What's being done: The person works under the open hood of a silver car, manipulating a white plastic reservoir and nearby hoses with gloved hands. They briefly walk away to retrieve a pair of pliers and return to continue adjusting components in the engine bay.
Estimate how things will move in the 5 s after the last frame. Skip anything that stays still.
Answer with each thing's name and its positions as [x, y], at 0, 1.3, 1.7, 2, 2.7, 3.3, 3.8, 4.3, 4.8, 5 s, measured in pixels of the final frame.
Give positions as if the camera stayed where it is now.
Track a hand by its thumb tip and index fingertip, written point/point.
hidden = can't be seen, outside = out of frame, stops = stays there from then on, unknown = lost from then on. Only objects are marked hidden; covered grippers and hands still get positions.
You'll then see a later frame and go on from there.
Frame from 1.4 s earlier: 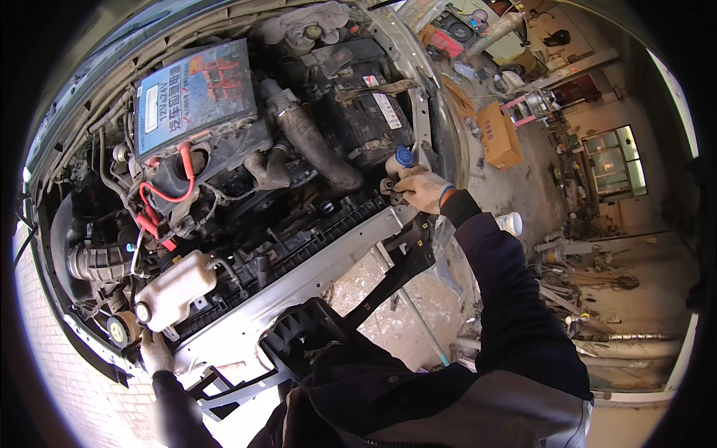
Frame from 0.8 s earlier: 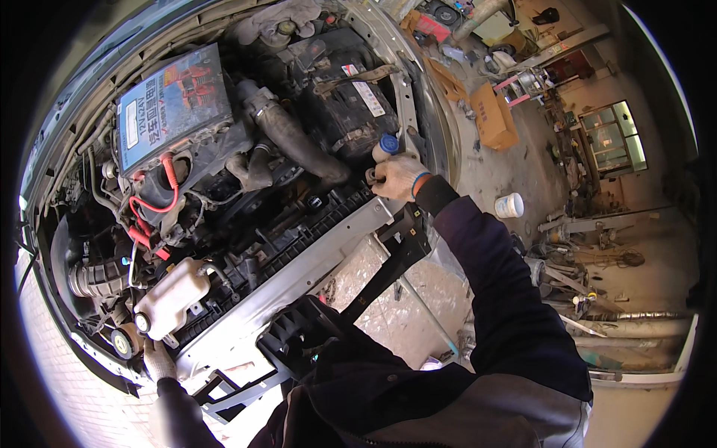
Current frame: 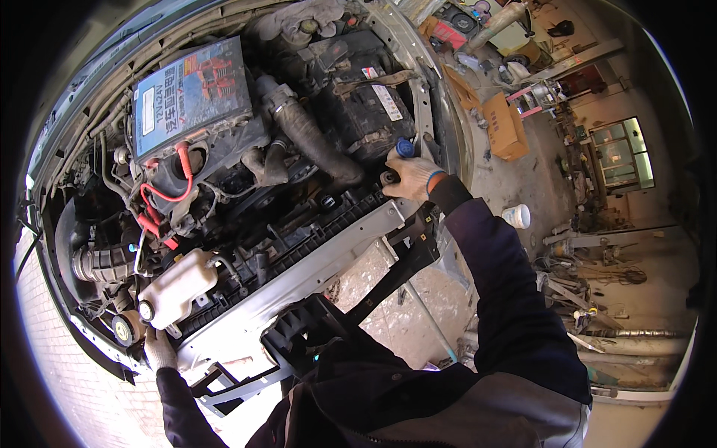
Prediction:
metal mounting bracket with rubber bushing: [389, 179] [188, 325] [175, 321] [183, 329] [181, 323] [176, 327] [178, 334] [174, 332] [169, 333] [164, 334]
white plastic coolant reservoir: [179, 288] [179, 288] [179, 288] [179, 288] [187, 276] stops
left hand: [156, 324]/[154, 320] [155, 315]/[160, 314] [155, 314]/[163, 307] [174, 318]/[171, 310] [187, 330]/[169, 323] [180, 330]/[172, 325] [170, 336]/[169, 326] [164, 333]/[162, 324] [159, 331]/[160, 323] [155, 331]/[156, 325]
right hand: [387, 187]/[391, 169] [187, 338]/[186, 317] [167, 333]/[177, 316] [172, 323]/[176, 311] [159, 315]/[157, 299] [158, 310]/[159, 300] stops

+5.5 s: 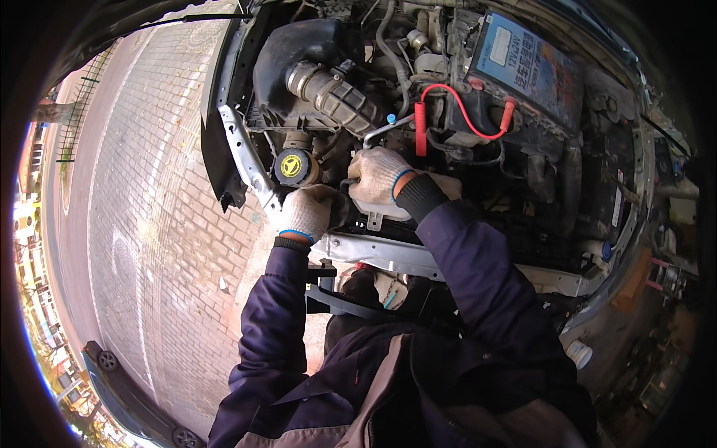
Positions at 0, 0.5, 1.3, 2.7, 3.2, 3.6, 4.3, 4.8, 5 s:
left hand: [331, 198]/[335, 195] [334, 199]/[339, 195] [326, 220]/[338, 204] [322, 235]/[330, 215] [322, 238]/[332, 215] [323, 238]/[332, 215] [322, 239]/[331, 221] [323, 234]/[337, 220] [324, 232]/[334, 219]
right hand: [352, 189]/[355, 178] [352, 188]/[355, 178] [351, 191]/[354, 181] [347, 197]/[349, 184] [347, 196]/[349, 184] [345, 195]/[348, 182] [340, 199]/[343, 187] stops

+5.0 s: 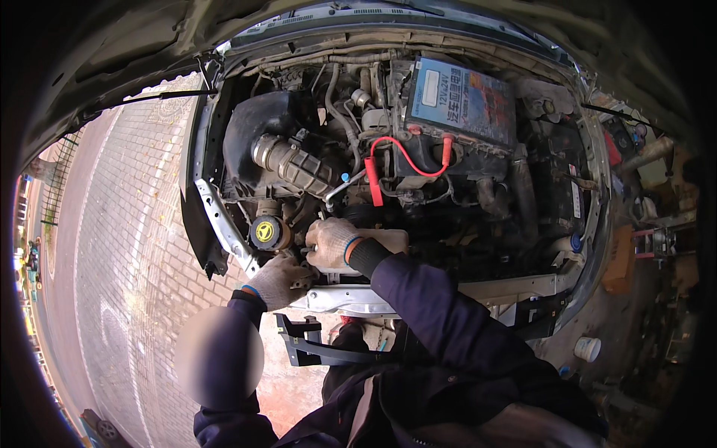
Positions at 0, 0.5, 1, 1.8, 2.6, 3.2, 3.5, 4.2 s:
metal mounting bracket with rubber bushing: [309, 274] hidden hidden hidden hidden hidden hidden [304, 251]
metal mounting bracket with rubber bushing: hidden hidden hidden [345, 6] [347, 34] [358, 243] [353, 270] [313, 278]
white plastic coolant reservoir: [363, 249] [353, 251] [349, 233] stops
left hand: [303, 288]/[310, 275] [315, 270]/[305, 273] [315, 277]/[305, 278] [318, 285]/[309, 288] [316, 279]/[305, 284] [307, 266]/[303, 266] [300, 266]/[300, 264] [314, 293]/[303, 275]
right hand: [311, 255]/[314, 246] [313, 254]/[311, 237] [355, 39]/[360, 34] [353, 6]/outside [358, 37]/[358, 32] [364, 259]/[360, 245] [357, 287]/[354, 270] [321, 295]/[318, 286]

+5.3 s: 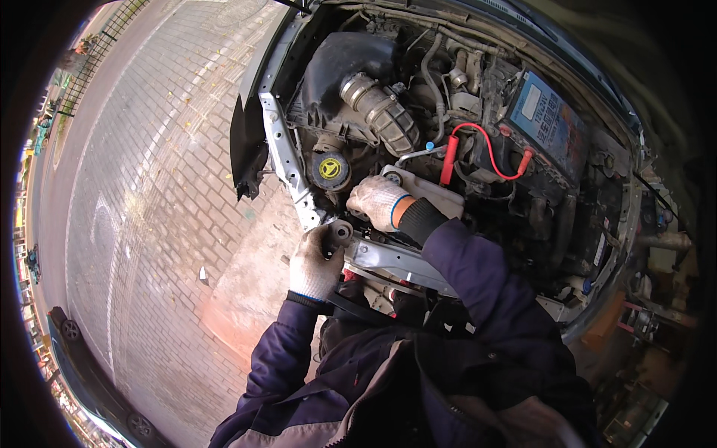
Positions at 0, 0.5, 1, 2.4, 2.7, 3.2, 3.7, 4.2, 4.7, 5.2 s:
metal mounting bracket with rubber bushing: [337, 236] [346, 233] [344, 234] [348, 230] stops
left hand: [338, 249]/[326, 228] [349, 247]/[337, 226] [346, 245]/[336, 228] [350, 241]/[343, 228] [355, 242]/[345, 224] [354, 244]/[347, 223] [329, 242]/[298, 228] [336, 237]/[315, 225] stops
right hand: [369, 212]/[355, 207] [365, 216]/[354, 210] [355, 210]/[348, 204] [552, 141]/[554, 117] [549, 147]/[557, 124] [348, 218]/[345, 206] [352, 219]/[349, 210] [368, 218]/[365, 207] [410, 230]/[414, 226] [398, 236]/[411, 243]

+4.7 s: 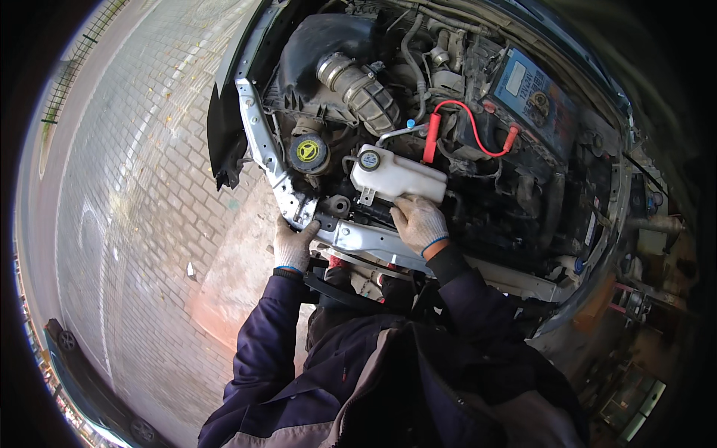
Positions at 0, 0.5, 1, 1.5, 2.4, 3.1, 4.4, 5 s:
metal mounting bracket with rubber bushing: [333, 212] [333, 212] [333, 212] [333, 212] [321, 203] hidden [311, 185] [311, 186]
left hand: [315, 223]/[295, 212] [315, 221]/[295, 210] [315, 221]/[294, 211] [311, 225]/[285, 194] [314, 212]/[317, 200] [309, 200]/[311, 198] [298, 183]/[315, 176] [303, 175]/[314, 174]
right hand: [394, 211]/[398, 207] [381, 218]/[395, 225] [380, 225]/[392, 232] [370, 253]/[393, 236] [372, 256]/[386, 238] [372, 256]/[388, 235] [376, 254]/[389, 236] [370, 249]/[392, 233]

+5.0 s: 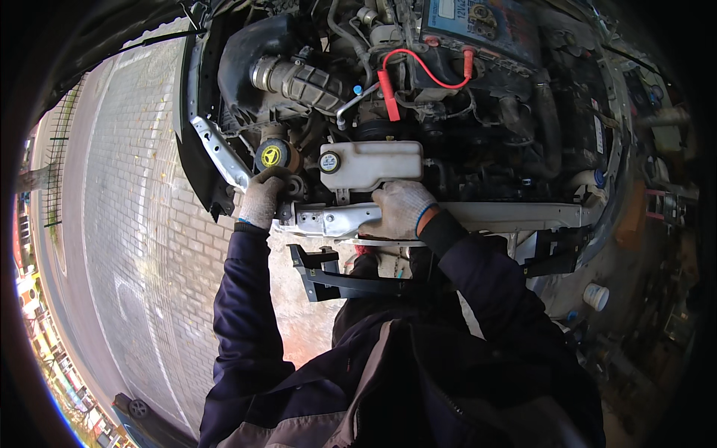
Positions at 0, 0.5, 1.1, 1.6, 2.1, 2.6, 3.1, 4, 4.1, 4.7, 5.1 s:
metal mounting bracket with rubber bushing: [291, 187] [285, 218] [373, 196] hidden hidden hidden hidden [433, 257] [427, 261] [401, 273] [387, 297]
left hand: [279, 180]/[290, 175] [276, 190]/[289, 208] [367, 179]/[375, 185] [311, 157]/[302, 145] [293, 138]/[311, 149] [286, 143]/[303, 156] [287, 151]/[280, 153] [310, 175]/[308, 148] [311, 174]/[311, 147] [317, 160]/[318, 152] [325, 133]/[331, 133]
right hand: [366, 228]/[385, 205] [367, 196]/[385, 190] [372, 184]/[374, 172] [546, 147]/[539, 153] [542, 145]/[542, 157] [534, 145]/[536, 159] [535, 145]/[539, 159] [451, 244]/[441, 236] [439, 251]/[430, 242] [407, 263]/[400, 256] [397, 290]/[392, 279]

